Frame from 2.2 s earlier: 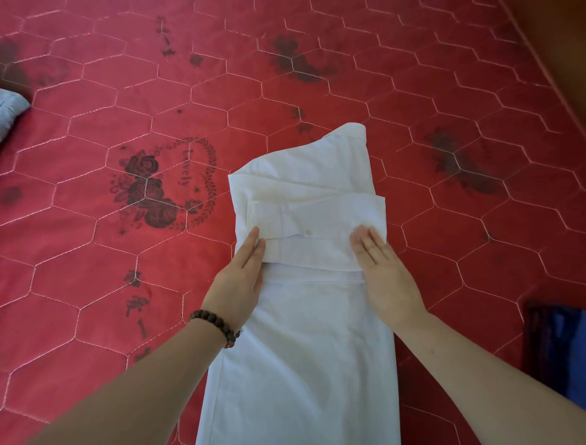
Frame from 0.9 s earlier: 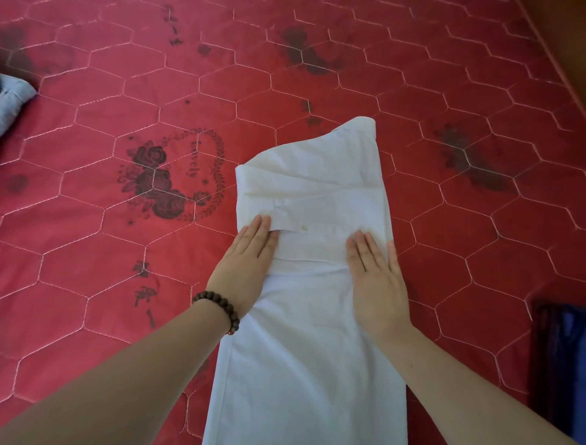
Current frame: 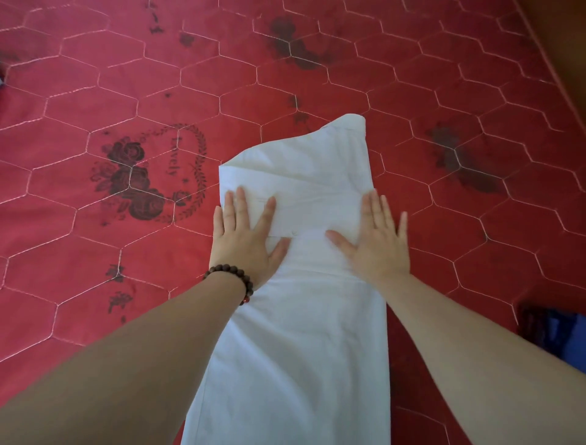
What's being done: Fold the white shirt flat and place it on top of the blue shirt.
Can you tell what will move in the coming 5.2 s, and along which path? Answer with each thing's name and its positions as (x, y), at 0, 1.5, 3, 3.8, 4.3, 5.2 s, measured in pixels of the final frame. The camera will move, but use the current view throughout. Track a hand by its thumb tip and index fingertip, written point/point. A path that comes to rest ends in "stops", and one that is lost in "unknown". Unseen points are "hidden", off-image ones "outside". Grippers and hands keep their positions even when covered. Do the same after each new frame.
white shirt: (298, 284) (298, 284) (311, 321) (289, 302) (287, 300) (292, 301)
left hand: (286, 236)/(270, 196) outside (175, 311)/(183, 330) (208, 204)/(213, 214) (218, 204)/(211, 202) (299, 284)/(284, 235)
right hand: (330, 230)/(367, 195) outside (405, 357)/(392, 357) (364, 215)/(361, 218) (359, 219)/(363, 232) (333, 215)/(348, 186)

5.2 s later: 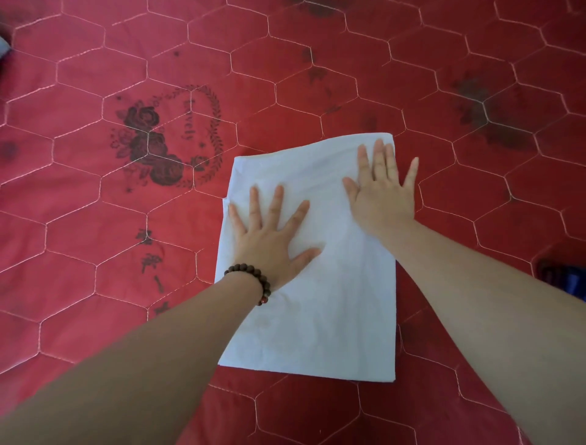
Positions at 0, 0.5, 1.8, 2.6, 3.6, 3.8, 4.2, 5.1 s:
white shirt: (316, 261) (316, 261) (309, 229) (376, 243) (294, 261) (278, 288) (279, 288) (267, 285)
left hand: (318, 245)/(303, 198) (278, 315)/(266, 240) (351, 299)/(387, 264) (338, 175)/(337, 169) (177, 277)/(187, 264) (177, 299)/(166, 272) (202, 272)/(191, 229) (247, 247)/(242, 212)
right hand: (351, 177)/(367, 147) (342, 294)/(356, 256) (359, 291)/(366, 297) (450, 218)/(471, 216) (282, 365)/(277, 348) (226, 382)/(241, 375) (323, 250)/(339, 203) (252, 260)/(255, 226)

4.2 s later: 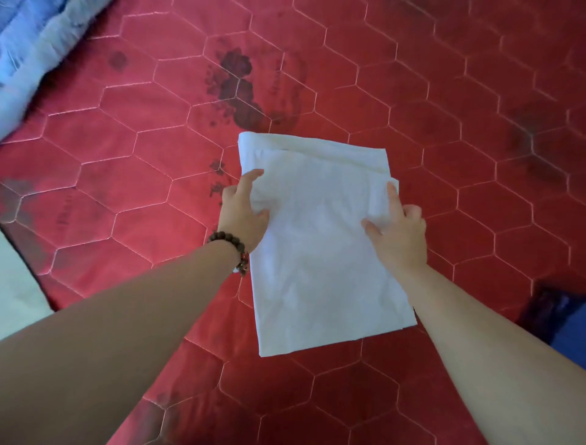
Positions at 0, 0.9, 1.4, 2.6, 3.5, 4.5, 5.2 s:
white shirt: (325, 239) (315, 233) (315, 233) (314, 239) (327, 202) (320, 201) (323, 200)
left hand: (262, 208)/(263, 170) (302, 200)/(303, 170) (293, 217)/(294, 180) (245, 249)/(273, 240) (250, 178)/(246, 197) (237, 211)/(241, 219) (231, 217)/(240, 217)
right hand: (365, 219)/(391, 184) (302, 212)/(312, 185) (366, 229)/(391, 208) (382, 284)/(351, 260) (395, 225)/(388, 249) (374, 260)/(371, 264) (380, 256)/(379, 262)

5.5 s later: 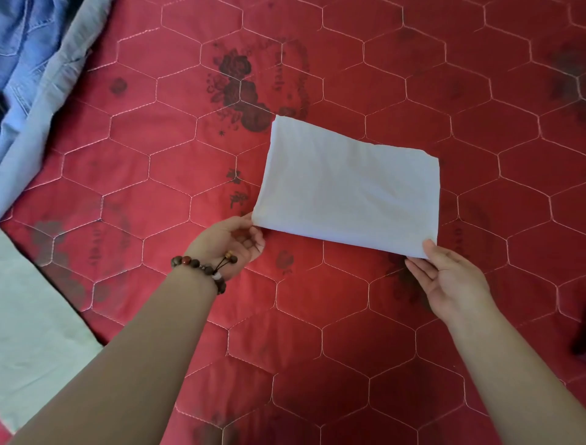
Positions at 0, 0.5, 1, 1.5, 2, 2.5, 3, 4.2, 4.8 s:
white shirt: (350, 189) (352, 193) (351, 200) (351, 200) (349, 201) (395, 270) outside outside outside
left hand: (254, 226)/(258, 218) (260, 219)/(265, 232) (330, 193)/(334, 165) (330, 188)/(323, 155) (310, 175)/(292, 148) (357, 233)/(345, 205) outside outside outside
right hand: (422, 240)/(422, 247) (425, 245)/(423, 251) (341, 197)/(347, 166) (378, 193)/(391, 167) (389, 194)/(410, 174) (456, 269)/(470, 247) outside outside outside

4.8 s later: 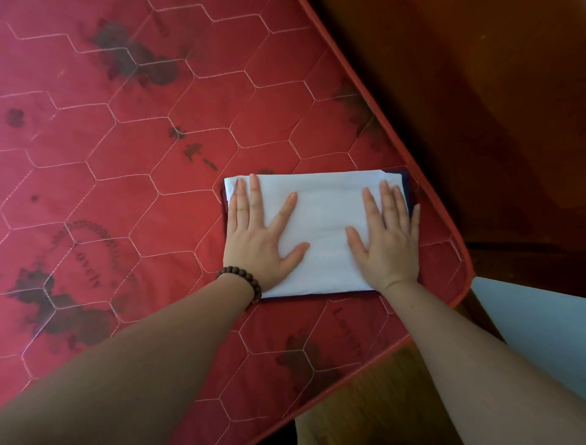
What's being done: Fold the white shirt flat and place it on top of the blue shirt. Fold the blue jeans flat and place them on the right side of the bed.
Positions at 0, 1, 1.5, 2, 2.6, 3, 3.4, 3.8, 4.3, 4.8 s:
left hand: (302, 239)/(289, 193) outside unknown
right hand: (352, 225)/(369, 190) outside outside unknown

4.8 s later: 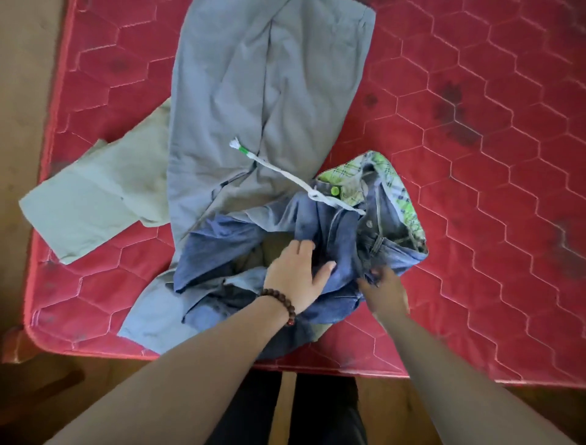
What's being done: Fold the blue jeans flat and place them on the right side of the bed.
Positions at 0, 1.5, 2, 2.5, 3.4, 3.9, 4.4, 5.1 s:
blue jeans with drawstring: (316, 252) outside hidden hidden hidden hidden hidden hidden
right hand: (359, 281)/(370, 273) outside unknown

